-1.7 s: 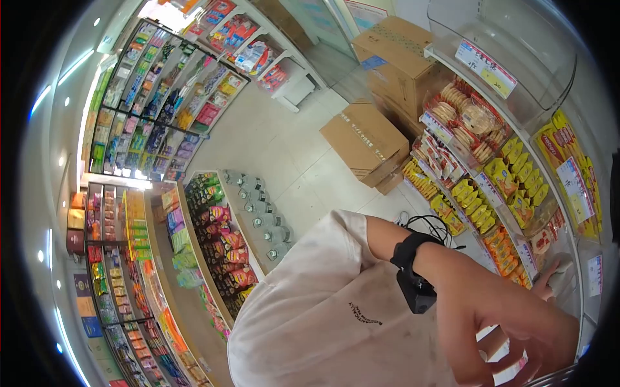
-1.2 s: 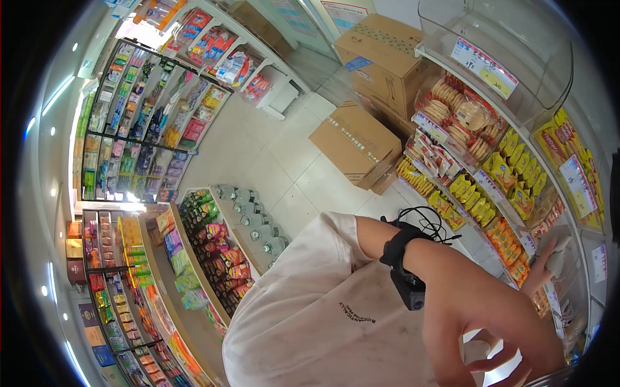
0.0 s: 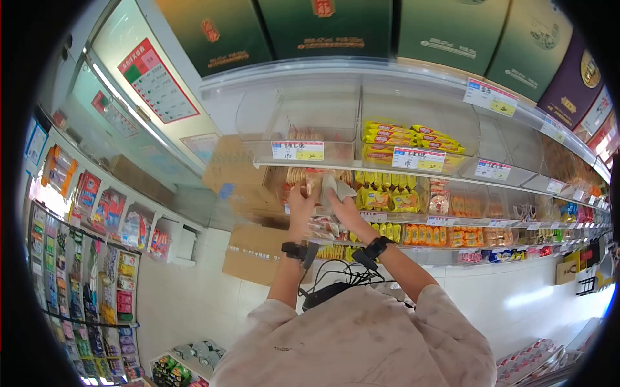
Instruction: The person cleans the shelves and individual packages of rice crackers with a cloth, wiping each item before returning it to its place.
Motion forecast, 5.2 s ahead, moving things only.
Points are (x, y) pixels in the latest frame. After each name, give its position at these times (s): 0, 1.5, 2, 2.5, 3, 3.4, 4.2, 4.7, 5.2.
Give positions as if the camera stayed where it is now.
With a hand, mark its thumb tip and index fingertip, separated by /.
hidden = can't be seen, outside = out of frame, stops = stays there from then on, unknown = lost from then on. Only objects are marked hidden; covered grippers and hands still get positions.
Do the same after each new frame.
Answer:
grey cleaning cloth: (335, 189) (413, 194) (397, 195) (389, 203) (340, 207) (378, 221) (450, 217) (479, 225) (483, 212)
round rice cracker packet: (311, 186) (396, 202) (389, 212) (365, 209) (333, 223) (350, 226) (420, 206) (450, 228) (461, 200)
left hand: (316, 188)/(308, 185) (395, 193)/(406, 188) (393, 209)/(396, 206) (344, 206)/(341, 199) (329, 216)/(336, 217) (346, 210)/(352, 205) (427, 214)/(424, 197) (452, 227)/(450, 211) (462, 206)/(455, 196)
right hand: (329, 189)/(328, 186) (406, 199)/(402, 185) (407, 189)/(394, 188) (375, 203)/(374, 197) (330, 213)/(332, 200) (369, 224)/(368, 221) (441, 220)/(441, 210) (471, 227)/(468, 220) (475, 212)/(474, 208)

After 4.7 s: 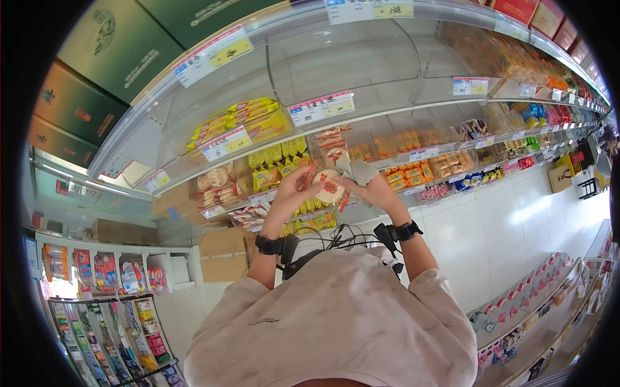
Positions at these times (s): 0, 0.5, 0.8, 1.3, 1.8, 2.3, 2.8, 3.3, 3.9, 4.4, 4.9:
grey cleaning cloth: (358, 173) (372, 152) (382, 139) (354, 141) (347, 144) (343, 144) (227, 179) (217, 182) (221, 200) (249, 184) (261, 177)
round rice cracker packet: (327, 187) (341, 148) (346, 148) (336, 151) (333, 150) (329, 158) stops
round rice cracker packet: (218, 177) (218, 177) (218, 177) (218, 177) (218, 177) (218, 177) (211, 181) (215, 188) (227, 201) (233, 190) (255, 191)
left hand: (322, 186)/(320, 168) (337, 156)/(330, 147) (341, 156)/(333, 143) (335, 152)/(324, 129) (336, 163)/(332, 146) (285, 162)/(290, 157) (206, 185)/(200, 180) (211, 192)/(210, 192) (215, 209)/(213, 196) (227, 201)/(207, 189) (242, 198)/(253, 199)
right hand: (341, 180)/(342, 172) (356, 158)/(359, 152) (363, 143)/(366, 137) (340, 150)/(347, 144) (341, 156)/(352, 151) (329, 151)/(331, 142) (217, 174)/(230, 178) (206, 181)/(211, 173) (221, 189)/(221, 187) (242, 180)/(243, 178) (258, 182)/(256, 175)

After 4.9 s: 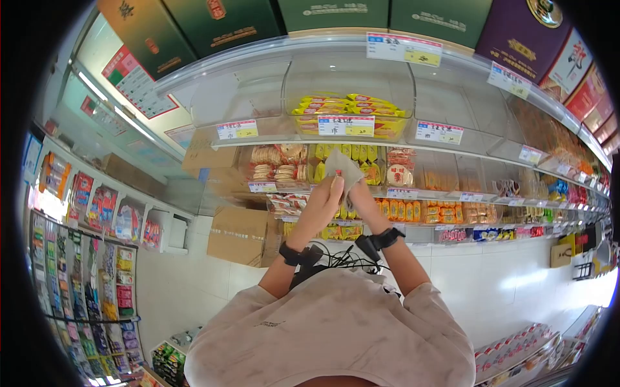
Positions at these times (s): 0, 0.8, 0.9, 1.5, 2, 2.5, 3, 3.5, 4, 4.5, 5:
grey cleaning cloth: (344, 169) (354, 183) (346, 185) (375, 183) (390, 179) (360, 191) (366, 193) (415, 193) (434, 177) (411, 169) (390, 182)
round rice cracker packet: (336, 180) (333, 190) (328, 193) (352, 195) (352, 179) (337, 181) (352, 180) (392, 187) (408, 174) (395, 173) (395, 173)
left hand: (340, 182)/(342, 187) (321, 164)/(344, 171) (320, 162)/(345, 167) (342, 168)/(347, 174) (344, 180)/(341, 174) (336, 173)/(339, 169) (334, 163)/(354, 168) (392, 190)/(388, 186) (409, 180)/(402, 166) (405, 189)/(405, 177) (310, 160)/(306, 153)
right hand: (341, 173)/(337, 166) (348, 192)/(349, 171) (338, 197)/(341, 168) (368, 179)/(364, 172) (380, 181)/(380, 174) (346, 196)/(352, 181) (347, 203)/(350, 196) (403, 189)/(406, 187) (422, 178)/(426, 177) (409, 182)/(415, 180) (381, 187)/(383, 181)

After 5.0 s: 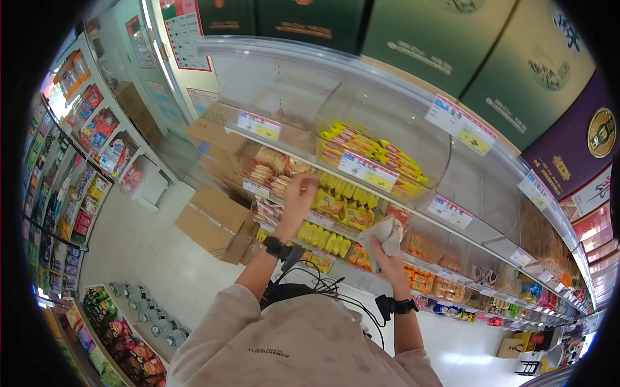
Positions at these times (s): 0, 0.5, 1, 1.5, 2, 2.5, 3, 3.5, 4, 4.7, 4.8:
grey cleaning cloth: (383, 237) (320, 193) (320, 187) (323, 202) (341, 198) (324, 204) (339, 204) (320, 202) (321, 201) (359, 241) (368, 249)
round rice cracker packet: hidden (285, 164) (292, 191) (277, 194) (313, 216) (316, 220) (316, 214) (315, 216) (300, 192) (353, 216) (363, 223)
left hand: (315, 185)/(315, 176) (297, 166)/(288, 161) (288, 207)/(292, 188) (277, 182)/(283, 177) (312, 197)/(319, 201) (320, 201)/(326, 200) (312, 197)/(320, 194) (318, 200)/(329, 212) (284, 177)/(303, 185) (351, 217)/(353, 219) (360, 224)/(361, 225)
right hand: (372, 239)/(376, 233) (319, 187)/(325, 183) (308, 186)/(311, 181) (307, 197)/(313, 191) (348, 192)/(331, 189) (320, 207)/(323, 192) (338, 207)/(330, 201) (314, 211)/(323, 188) (297, 206)/(299, 209) (345, 236)/(342, 235) (357, 244)/(354, 240)

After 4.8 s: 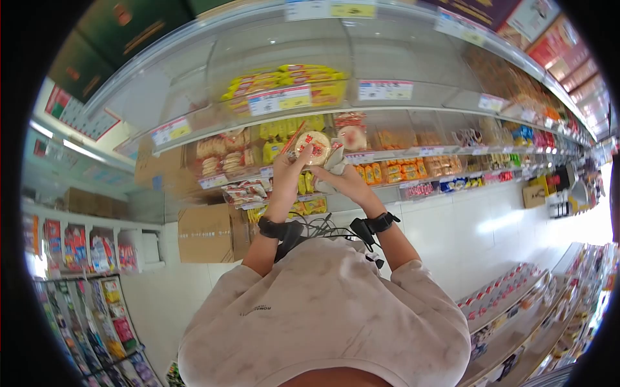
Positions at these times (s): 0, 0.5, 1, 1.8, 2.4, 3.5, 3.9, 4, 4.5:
grey cleaning cloth: (330, 167) (396, 148) (370, 114) (376, 128) (274, 141) (265, 173) (277, 139) (279, 141) (276, 145)
round rice cracker packet: (312, 148) (369, 150) (360, 134) (350, 138) stops
round rice cracker packet: hidden hidden hidden hidden (224, 142) (238, 168) (261, 160) (268, 163) (276, 162)
left hand: (309, 150)/(312, 151) (370, 152)/(361, 138) (368, 139)/(364, 126) (292, 134)/(296, 131) (225, 132)/(223, 133) (228, 162)/(231, 157) (266, 159)/(259, 146) (271, 164)/(266, 150) (276, 147)/(278, 151)
right hand: (316, 169)/(313, 168) (382, 156)/(387, 149) (361, 111)/(363, 116) (373, 122)/(372, 127) (265, 141)/(275, 149) (253, 170)/(257, 169) (268, 151)/(269, 160) (275, 147)/(274, 152) (282, 145)/(274, 147)

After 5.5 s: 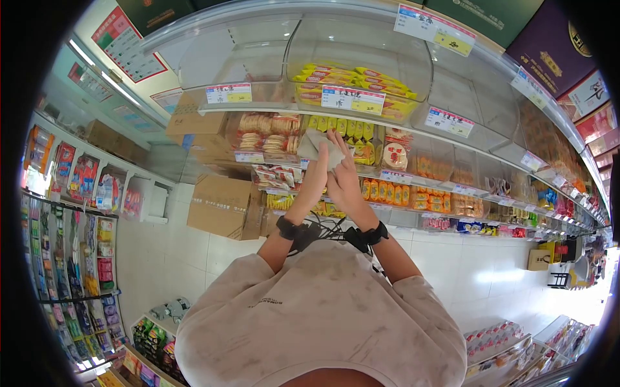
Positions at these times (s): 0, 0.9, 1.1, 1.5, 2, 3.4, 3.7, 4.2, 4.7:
grey cleaning cloth: (321, 148) (367, 162) (384, 160) (414, 178) (446, 164) (345, 144) (290, 134) (288, 122) (274, 148)
round rice cracker packet: (326, 166) (339, 146) (358, 149) (398, 160) (424, 149) (418, 165) stops
left hand: (324, 145)/(337, 149) (341, 148)/(344, 148) (363, 153)/(362, 146) (403, 165)/(397, 150) (433, 156)/(420, 139) (321, 131)/(326, 132) (266, 123)/(268, 119) (271, 118)/(277, 114) (253, 123)/(260, 121)
right hand: (329, 165)/(325, 146) (357, 162)/(355, 171) (379, 162)/(382, 175) (408, 170)/(405, 171) (434, 163)/(439, 165) (347, 144)/(348, 144) (287, 126)/(288, 126) (284, 113)/(289, 113) (281, 142)/(279, 144)

